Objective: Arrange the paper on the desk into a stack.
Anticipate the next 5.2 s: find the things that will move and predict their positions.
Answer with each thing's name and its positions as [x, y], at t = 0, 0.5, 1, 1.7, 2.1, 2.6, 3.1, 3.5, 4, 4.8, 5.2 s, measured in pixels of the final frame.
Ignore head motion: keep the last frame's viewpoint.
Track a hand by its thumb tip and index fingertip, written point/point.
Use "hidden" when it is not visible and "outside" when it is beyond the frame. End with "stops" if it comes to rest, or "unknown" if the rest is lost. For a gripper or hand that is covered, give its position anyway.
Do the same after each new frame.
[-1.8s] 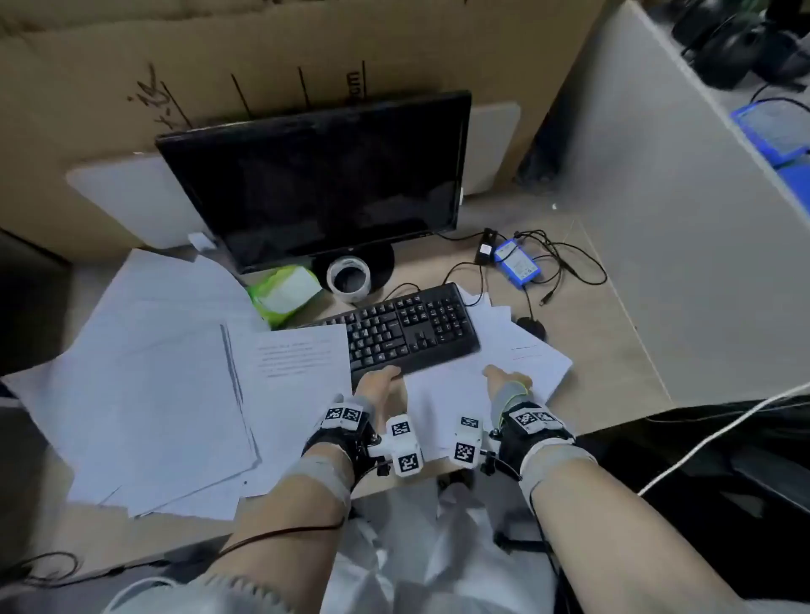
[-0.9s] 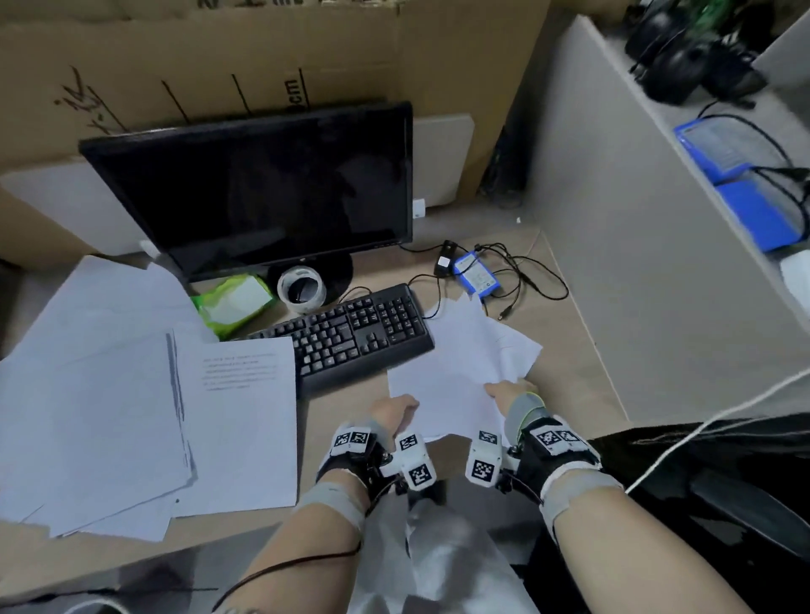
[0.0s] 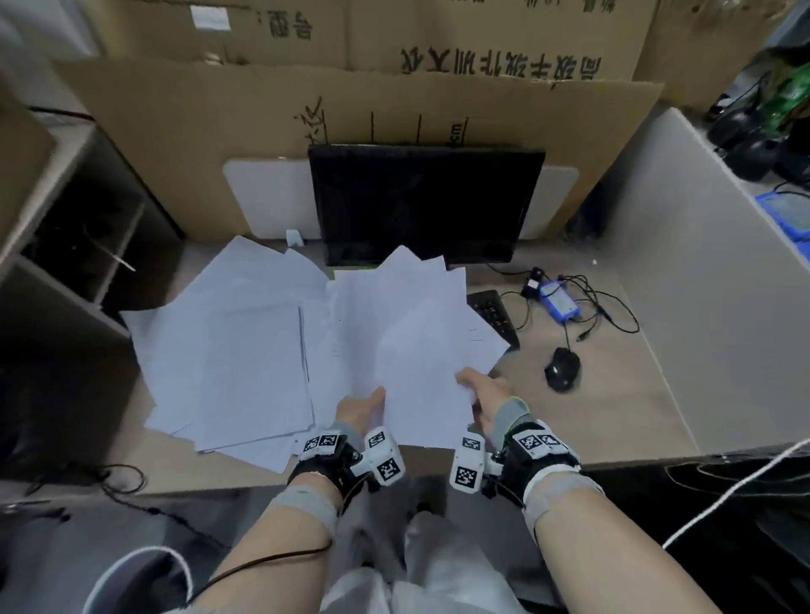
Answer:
stack of white paper sheets: [418, 348] [319, 356] [331, 381] [363, 376] [361, 373] [337, 324] [260, 346] [241, 343] [209, 334] [238, 334] [226, 345]
left hand: [383, 388]/[367, 406] [304, 389]/[301, 416] [319, 454]/[312, 445] [328, 388]/[319, 379] [334, 388]/[321, 379] [307, 341]/[304, 344] [224, 351]/[207, 364] [213, 359]/[188, 372] [173, 355]/[146, 361] [193, 317]/[193, 354] [184, 379]/[188, 377]
right hand: [455, 375]/[469, 383] [410, 368]/[410, 359] [380, 372]/[390, 375] [388, 389]/[425, 398] [381, 385]/[401, 390] [370, 325]/[376, 324] [287, 343]/[311, 343] [257, 349]/[292, 348] [248, 333]/[264, 332] [272, 359]/[288, 360] [263, 336]/[298, 331]

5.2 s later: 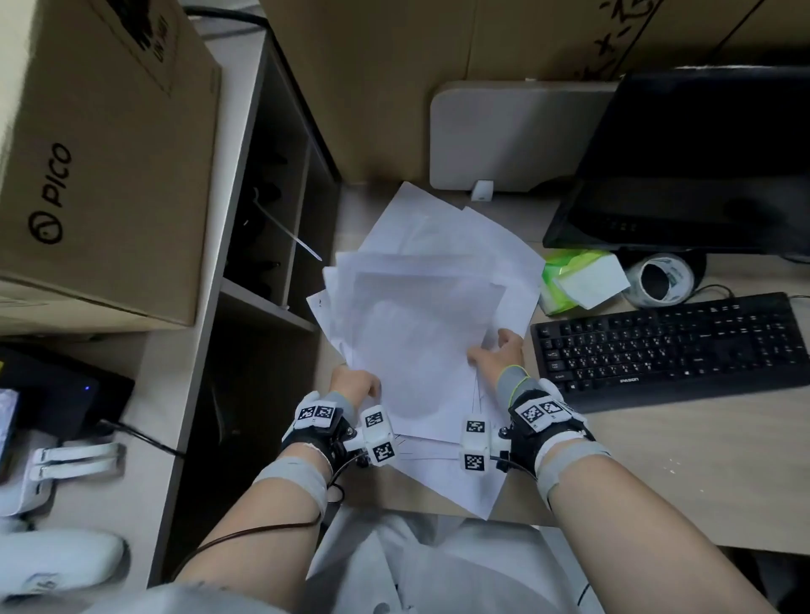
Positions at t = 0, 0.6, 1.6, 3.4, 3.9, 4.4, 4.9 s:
stack of white paper sheets: [415, 352] [413, 348] [433, 377] [429, 397] [430, 437] [421, 457] [423, 377]
left hand: [376, 395]/[373, 385] [373, 383]/[372, 377] [414, 441]/[405, 437] [421, 426]/[417, 432] [420, 489]/[417, 505] [433, 511]/[428, 529] [386, 449]/[389, 449]
right hand: [468, 352]/[494, 334] [479, 324]/[468, 335] [486, 400]/[480, 391] [472, 365]/[477, 357] [483, 417]/[497, 393] [476, 450]/[483, 432] [470, 407]/[471, 382]

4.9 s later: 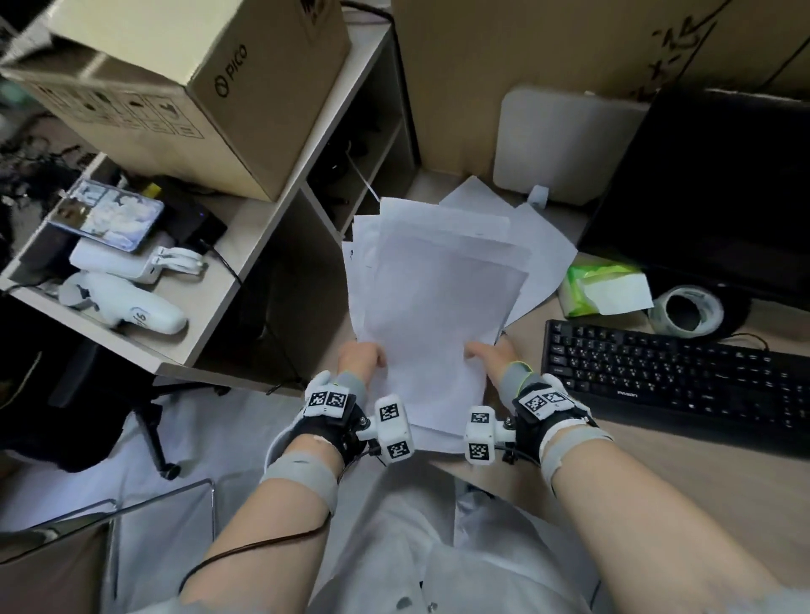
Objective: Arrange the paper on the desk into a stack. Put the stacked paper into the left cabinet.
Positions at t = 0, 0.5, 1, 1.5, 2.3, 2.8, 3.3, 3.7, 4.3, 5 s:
stack of white paper sheets: [430, 317] [492, 268] [493, 261] [478, 264] [461, 262] [500, 109] [476, 246] [482, 174] [487, 179] [474, 226]
left hand: [382, 364]/[384, 365] [436, 274]/[439, 270] [440, 266]/[439, 262] [424, 271]/[405, 262] [430, 266]/[408, 272] [437, 177]/[432, 165] [429, 235]/[421, 223] [416, 167]/[415, 143] [429, 160]/[432, 147] [440, 219]/[426, 214]
right hand: [461, 350]/[471, 340] [507, 291]/[536, 307] [520, 280]/[547, 290] [512, 267]/[531, 280] [480, 276]/[504, 285] [534, 178]/[543, 162] [517, 257]/[537, 244] [539, 188]/[539, 177] [527, 187]/[536, 173] [503, 239]/[515, 239]

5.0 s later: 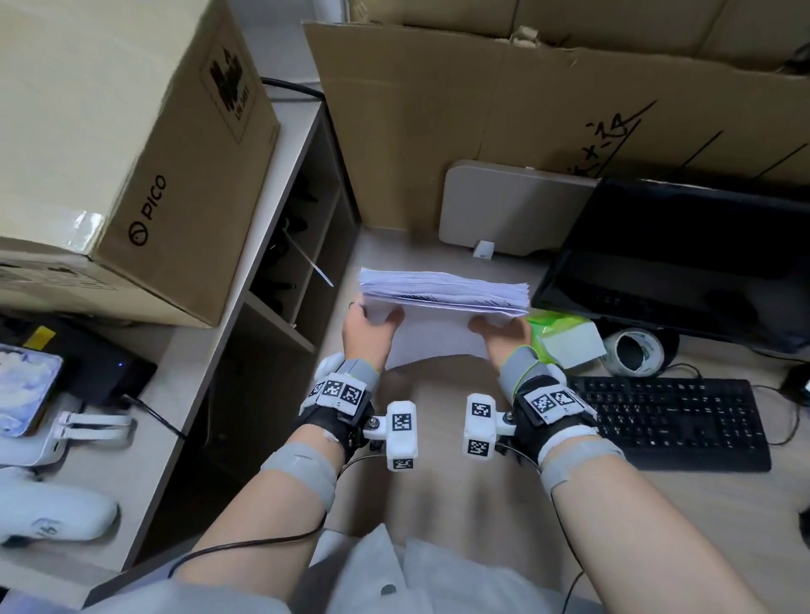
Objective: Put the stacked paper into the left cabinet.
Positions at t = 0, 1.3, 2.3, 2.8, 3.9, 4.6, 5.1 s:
stack of white paper sheets: [440, 310] [439, 299] [451, 349] [446, 377] [357, 272] [346, 274] [340, 274]
left hand: [405, 308]/[387, 299] [414, 319]/[407, 316] [427, 376]/[412, 373] [420, 411]/[403, 414] [342, 334]/[347, 340] [338, 345]/[337, 349] [331, 340]/[332, 346]
right hand: [471, 319]/[485, 322] [471, 318]/[472, 309] [472, 349]/[484, 344] [475, 389]/[480, 393] [370, 287]/[376, 294] [362, 287]/[354, 285] [348, 281]/[344, 280]

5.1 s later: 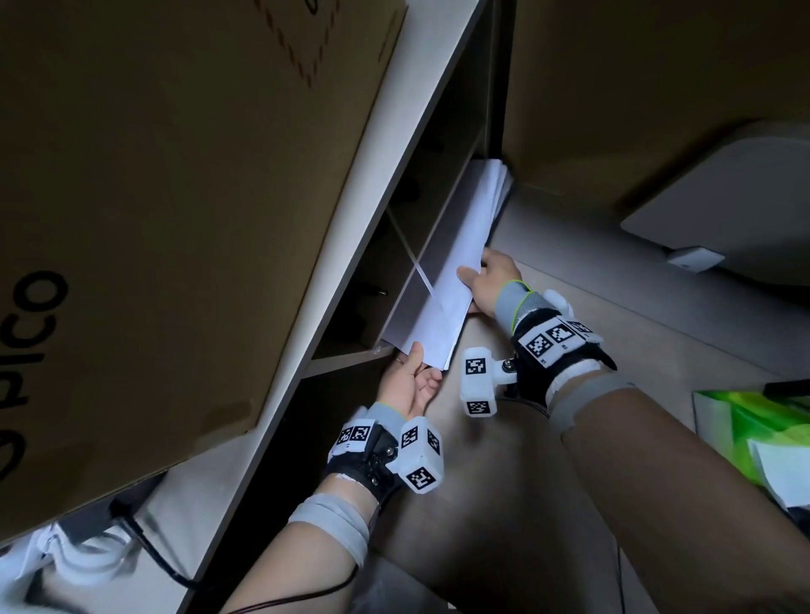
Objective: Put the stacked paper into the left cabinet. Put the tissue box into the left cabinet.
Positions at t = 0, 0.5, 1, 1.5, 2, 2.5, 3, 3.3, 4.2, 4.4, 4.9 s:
stack of white paper sheets: [449, 263] [452, 264] [439, 274] [426, 256] stops
green tissue pack: [759, 443] [759, 443] [759, 443] [759, 443] [759, 443] [759, 443] [759, 443] [748, 424] [443, 444] [359, 429] [319, 445]
left hand: [421, 347]/[420, 360] [420, 347]/[422, 361] [420, 335]/[429, 343] [414, 339]/[430, 335] [434, 349]/[440, 349] [595, 427]/[595, 420] [789, 473]/[696, 440] [715, 434]/[694, 435] [369, 528]/[377, 517] [342, 527]/[329, 502] [330, 540]/[337, 523]
right hand: [459, 271]/[453, 266] [460, 260]/[463, 256] [440, 236]/[441, 233] [443, 252]/[439, 254] [467, 253]/[479, 254] [701, 437]/[709, 422] outside outside [452, 478]/[460, 459] [358, 460]/[378, 438] [334, 459]/[334, 447]

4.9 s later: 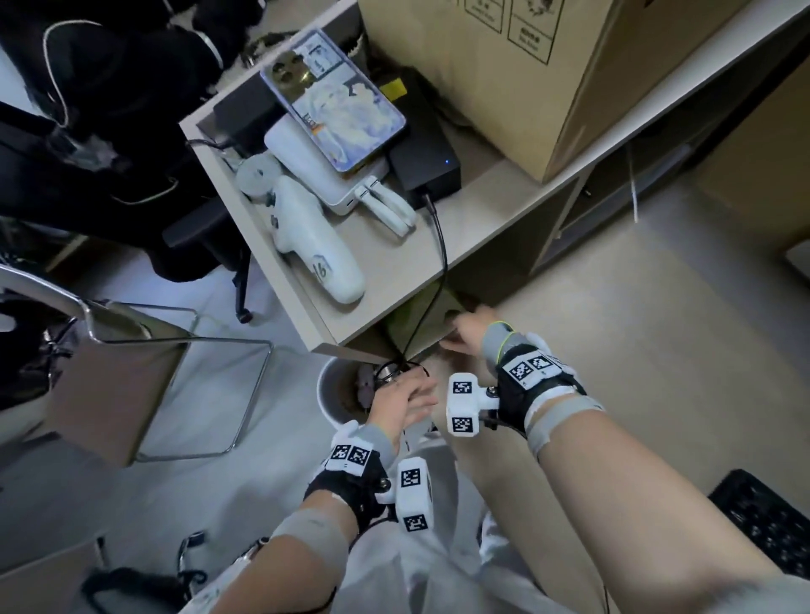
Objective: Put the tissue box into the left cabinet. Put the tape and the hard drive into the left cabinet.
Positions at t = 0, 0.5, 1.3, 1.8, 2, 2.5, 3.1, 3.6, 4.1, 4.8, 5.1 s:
green tissue pack: [424, 319] [411, 307] [411, 307] [411, 307] [411, 307] [411, 307] [411, 307] hidden hidden hidden hidden
black keyboard: [766, 522] [766, 522] [766, 522] [766, 522] [766, 522] [779, 569] [757, 567] [796, 610] stops
left hand: [420, 381]/[425, 375] [563, 402]/[562, 402] outside outside outside outside outside outside outside outside outside
right hand: [448, 325]/[452, 316] [634, 398]/[639, 374] outside outside outside outside outside outside outside outside outside

